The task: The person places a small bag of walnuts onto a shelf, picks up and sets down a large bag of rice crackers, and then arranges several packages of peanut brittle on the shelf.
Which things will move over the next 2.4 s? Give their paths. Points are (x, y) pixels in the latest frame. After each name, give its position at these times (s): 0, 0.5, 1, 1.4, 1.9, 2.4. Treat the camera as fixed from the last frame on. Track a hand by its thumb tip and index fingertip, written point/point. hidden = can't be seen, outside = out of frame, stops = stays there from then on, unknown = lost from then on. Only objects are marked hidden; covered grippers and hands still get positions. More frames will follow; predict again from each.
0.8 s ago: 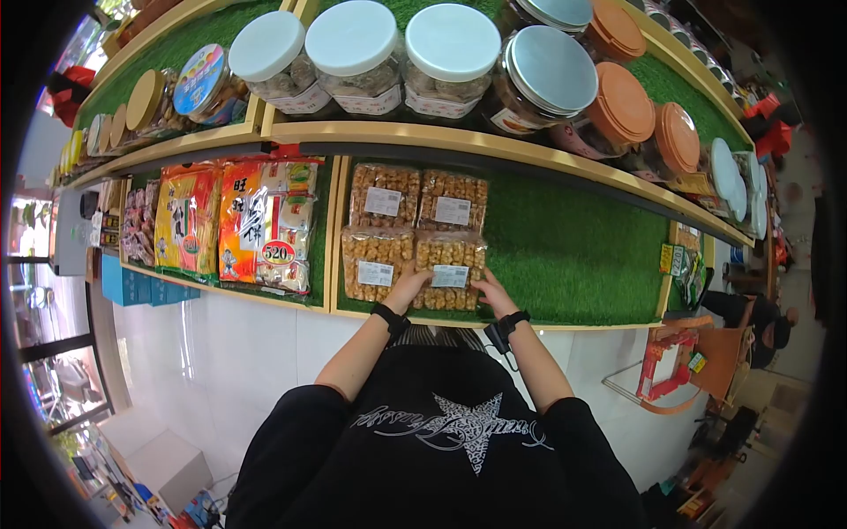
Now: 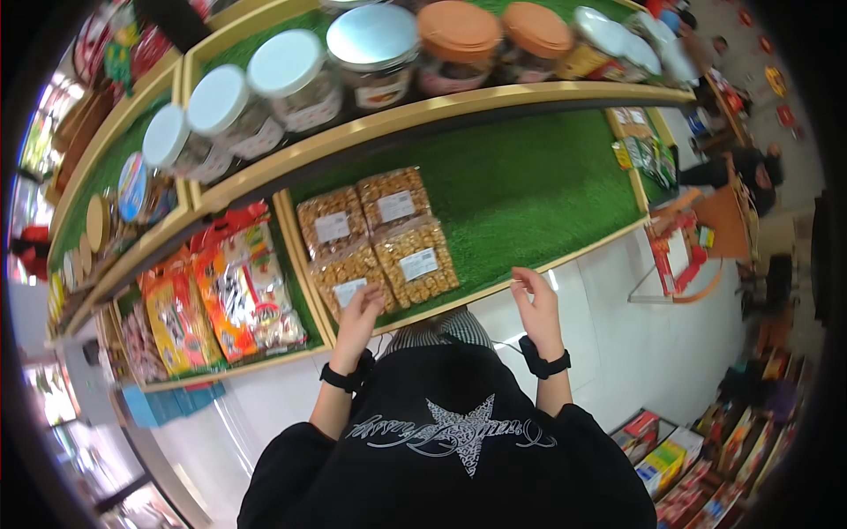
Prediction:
left hand: (379, 300)/(378, 286) (513, 297)/(517, 284) (651, 322)/(654, 312) (675, 315)/(678, 308) (708, 241)/(709, 235) (693, 193)/(690, 186)
right hand: (517, 285)/(518, 271) (609, 331)/(612, 322) (675, 374)/(678, 369) (675, 377)/(676, 373) (713, 316)/(714, 313) (712, 238)/(711, 235)

